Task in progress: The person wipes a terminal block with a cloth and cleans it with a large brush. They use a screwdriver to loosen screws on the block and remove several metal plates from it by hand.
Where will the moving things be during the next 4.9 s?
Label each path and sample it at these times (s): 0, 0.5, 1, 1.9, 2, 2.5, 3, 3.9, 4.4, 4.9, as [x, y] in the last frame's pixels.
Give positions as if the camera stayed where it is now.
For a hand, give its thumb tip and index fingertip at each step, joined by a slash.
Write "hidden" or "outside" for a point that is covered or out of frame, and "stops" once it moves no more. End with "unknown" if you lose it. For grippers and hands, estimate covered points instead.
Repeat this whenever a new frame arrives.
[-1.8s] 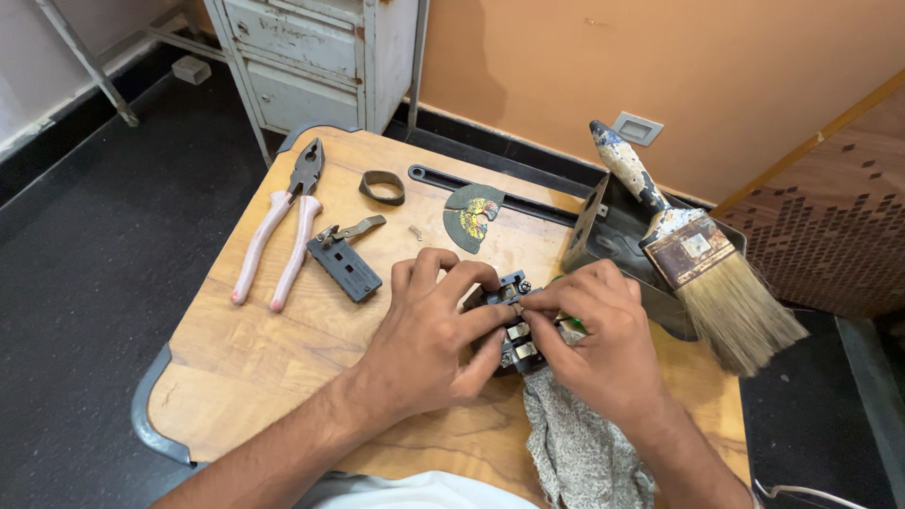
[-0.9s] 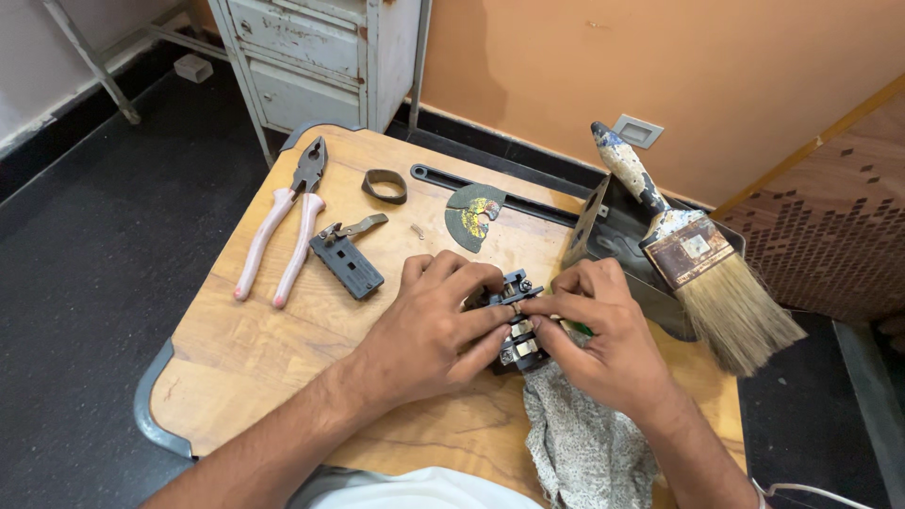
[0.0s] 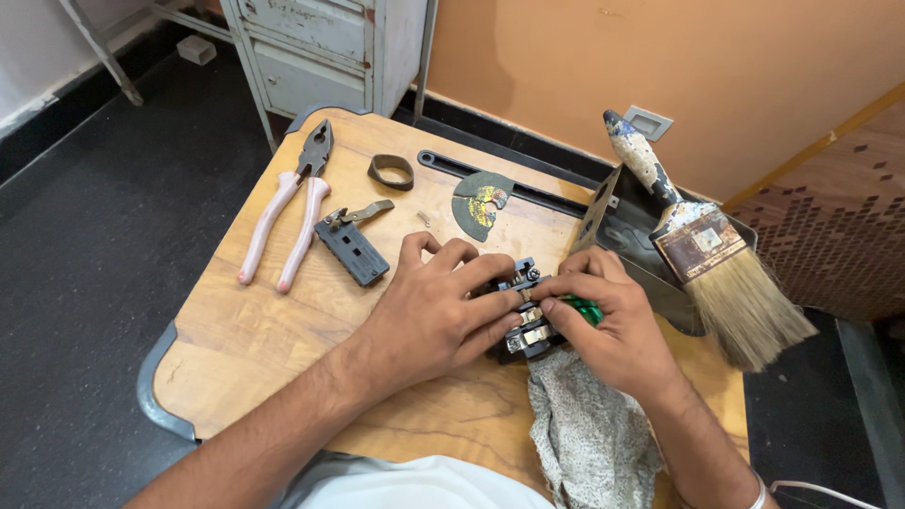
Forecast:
small metal spring: [424, 218] [424, 218] [424, 218] [424, 218] [424, 218] [427, 223] [472, 234] [581, 307] [549, 315] [539, 313]
left hand: [515, 327]/[515, 303] [515, 328]/[510, 304] [515, 331]/[507, 310] [509, 335]/[516, 306] [509, 336]/[516, 307] [413, 229]/[422, 220] [458, 241]/[460, 228] [519, 355]/[518, 329] [518, 364]/[521, 323] [511, 363]/[522, 320]
right hand: [550, 308]/[539, 291] [548, 307]/[539, 291] [548, 310]/[541, 291] [547, 310]/[538, 297] [547, 311]/[538, 296] [574, 299]/[573, 283] [580, 306]/[584, 285] [586, 318]/[586, 299] [562, 325]/[559, 303] [555, 321]/[552, 304]

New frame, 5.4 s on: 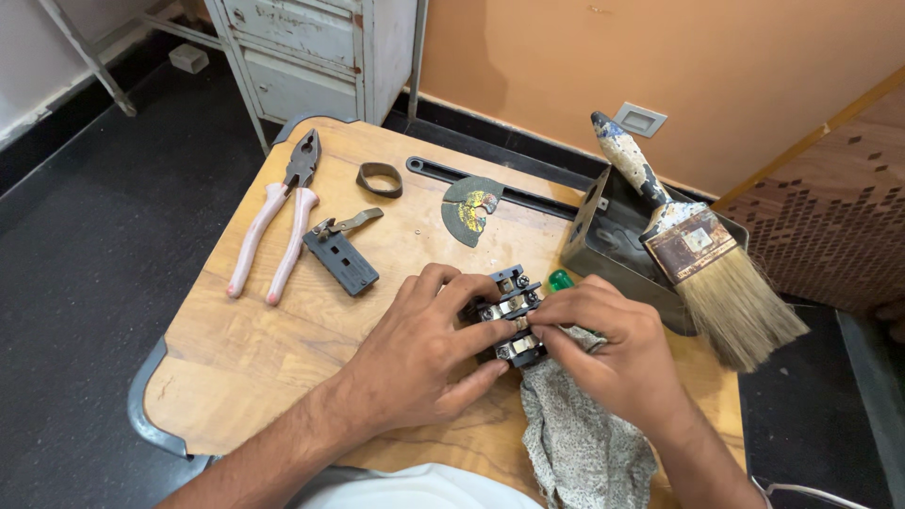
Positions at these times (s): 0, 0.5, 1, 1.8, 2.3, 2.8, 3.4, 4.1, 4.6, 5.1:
right hand: [543, 332]/[539, 318] [539, 331]/[541, 312] [550, 330]/[569, 313] [553, 328]/[570, 310] [555, 328]/[568, 315] [560, 331]/[571, 316] [572, 318]/[600, 301] [563, 322]/[594, 315] [561, 327]/[593, 322] [561, 326]/[598, 325]

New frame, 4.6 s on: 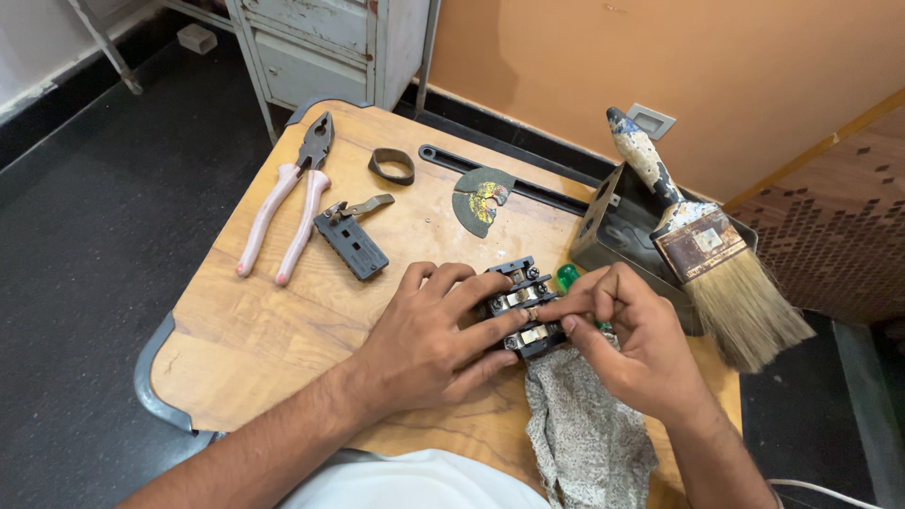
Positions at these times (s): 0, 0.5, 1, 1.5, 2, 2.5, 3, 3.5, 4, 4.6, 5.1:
black terminal block: [523, 310] [523, 310] [523, 309] [522, 310] [521, 311] [499, 325] [498, 319] [516, 310] stops
grey cloth: [587, 424] [587, 424] [587, 424] [587, 424] [598, 418] [515, 313] [523, 316] [598, 314] [604, 386] [621, 422] [583, 332]
left hand: [510, 364]/[525, 314] [511, 364]/[525, 316] [510, 362]/[521, 314] [509, 363]/[520, 313] [511, 363]/[490, 256] [511, 368]/[473, 273] [518, 368]/[475, 270] [512, 363]/[471, 269] [516, 364]/[473, 269] [509, 385]/[491, 257] [520, 368]/[481, 264]
right hand: [570, 320]/[604, 317] [570, 320]/[609, 320] [570, 319]/[612, 320] [579, 320]/[623, 315] [618, 397]/[612, 376] [517, 310]/[502, 265] [512, 280]/[526, 256] [617, 266]/[637, 248] [648, 377]/[679, 381] [632, 386]/[637, 378] [573, 300]/[584, 260]

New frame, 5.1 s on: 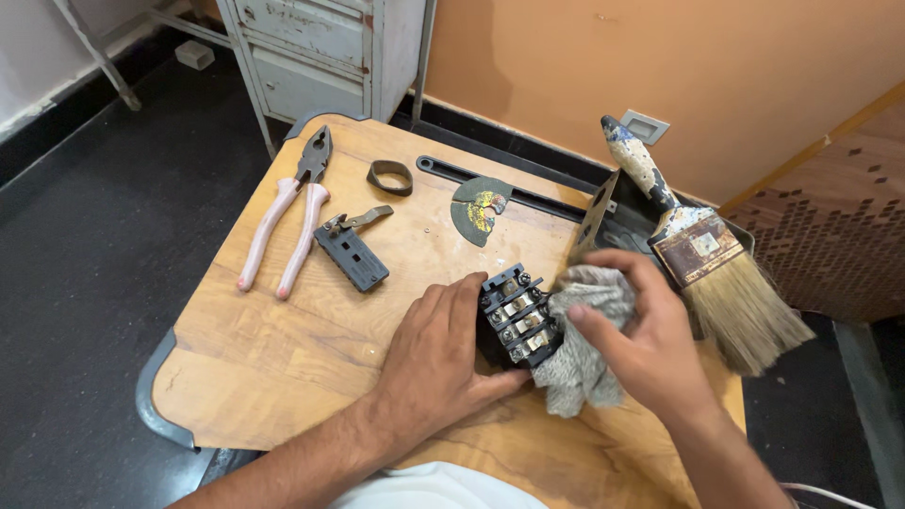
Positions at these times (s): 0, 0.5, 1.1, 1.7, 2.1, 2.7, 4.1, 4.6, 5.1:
grey cloth: [583, 339] [576, 378] [569, 366] [574, 413] [615, 435] [607, 408] stops
green-handled screwdriver: [610, 340] [610, 340] [610, 340] [610, 340] [610, 340] [610, 340] [749, 275] [684, 248] [667, 268]
dark cover plate with metal lever: [351, 253] [351, 253] [351, 253] [351, 253] [368, 264] [361, 257] stops
left hand: [521, 376]/[481, 274] [517, 384]/[532, 347] [513, 391]/[526, 351] [448, 289]/[429, 275] [390, 299]/[350, 205] [425, 313]/[389, 213] [498, 371]/[492, 287] [500, 373]/[500, 297] [499, 372]/[498, 298]
right hand: [572, 308]/[582, 267] [570, 350]/[559, 323] [594, 362]/[563, 327] [576, 457]/[559, 416] [577, 414]/[596, 343] [487, 376]/[545, 343] [722, 291]/[788, 226] [645, 263]/[711, 201] [628, 281]/[697, 224]

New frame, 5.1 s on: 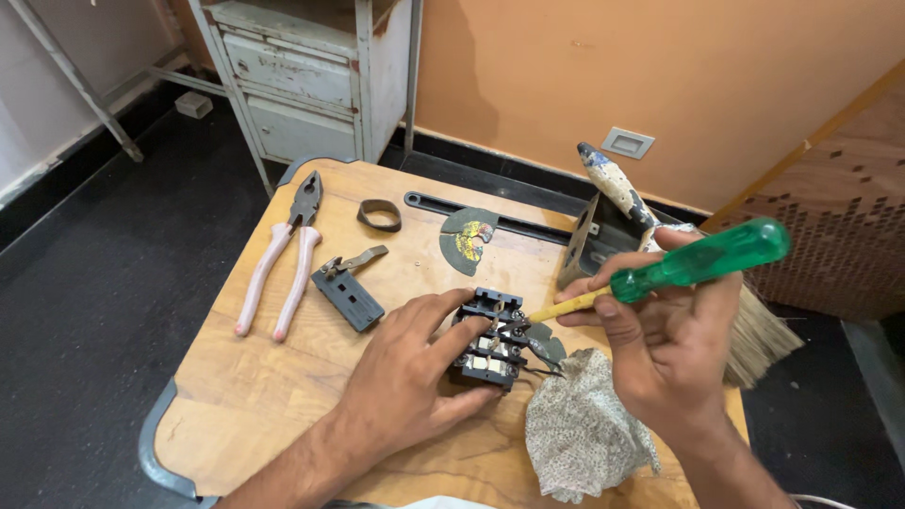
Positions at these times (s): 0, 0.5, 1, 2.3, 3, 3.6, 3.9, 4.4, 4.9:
black terminal block: [488, 339] [490, 338] [493, 336] [495, 340] [506, 350] stops
grey cloth: [585, 427] [585, 427] [585, 427] [585, 427] [636, 424] [659, 445] stops
green-handled screwdriver: [636, 283] [653, 282] [636, 320] [659, 326] [649, 379] [683, 362] [664, 340] [610, 328] [637, 314]
dark cover plate with metal lever: [348, 296] [348, 296] [348, 296] [348, 296] [357, 293] [375, 289] [472, 343] [510, 370] [478, 314]
left hand: [491, 394]/[484, 321] [491, 394]/[483, 319] [490, 395]/[481, 346] [487, 387]/[463, 339] [379, 327]/[331, 233] [394, 328]/[355, 230] [479, 397]/[458, 266] [515, 429]/[520, 305] [476, 365]/[474, 245]
right hand: [603, 298]/[661, 239] [619, 293]/[685, 233] [599, 338]/[662, 272] [647, 356]/[650, 326] [625, 415]/[651, 365] [629, 391]/[675, 348] [619, 360]/[614, 316] [570, 348]/[558, 312] [596, 322]/[587, 297]

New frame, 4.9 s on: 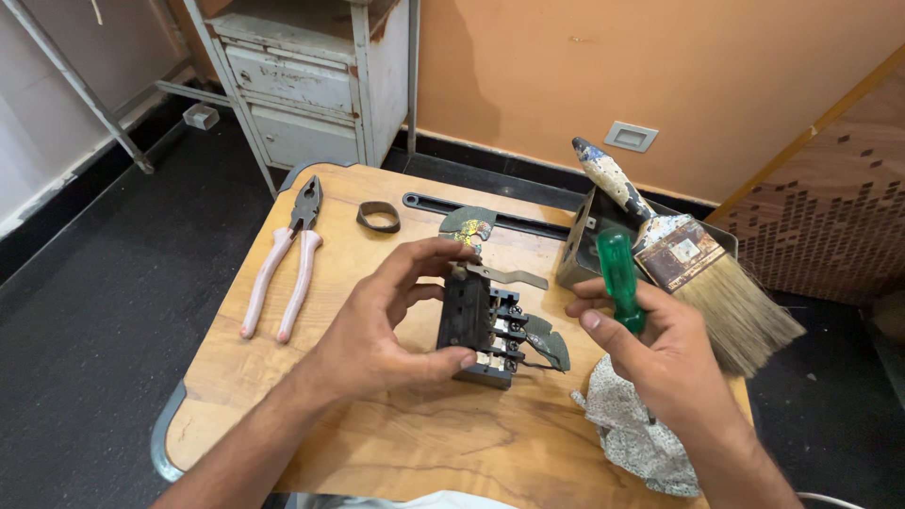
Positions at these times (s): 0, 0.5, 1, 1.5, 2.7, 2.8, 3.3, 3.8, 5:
green-handled screwdriver: [628, 308] [624, 308] [606, 315] [595, 317] [702, 262] [702, 257] [538, 324] [516, 334] [512, 312]
dark cover plate with metal lever: [465, 311] [497, 335] [489, 334] [489, 338] [489, 338] [489, 337] [480, 363] stops
left hand: [467, 362]/[463, 245] [503, 387]/[509, 275] [491, 381]/[499, 267] [493, 392]/[498, 275] [490, 386]/[487, 277] [490, 385]/[486, 278] [520, 359]/[500, 259] [498, 350]/[489, 327] [462, 335]/[462, 303]
right hand: [589, 318]/[581, 293] [583, 323]/[583, 296] [566, 330]/[567, 300] [552, 335]/[555, 298] [728, 258]/[714, 244] [728, 254]/[720, 240] [563, 360]/[538, 315] [539, 351]/[539, 335] [730, 284]/[663, 286]

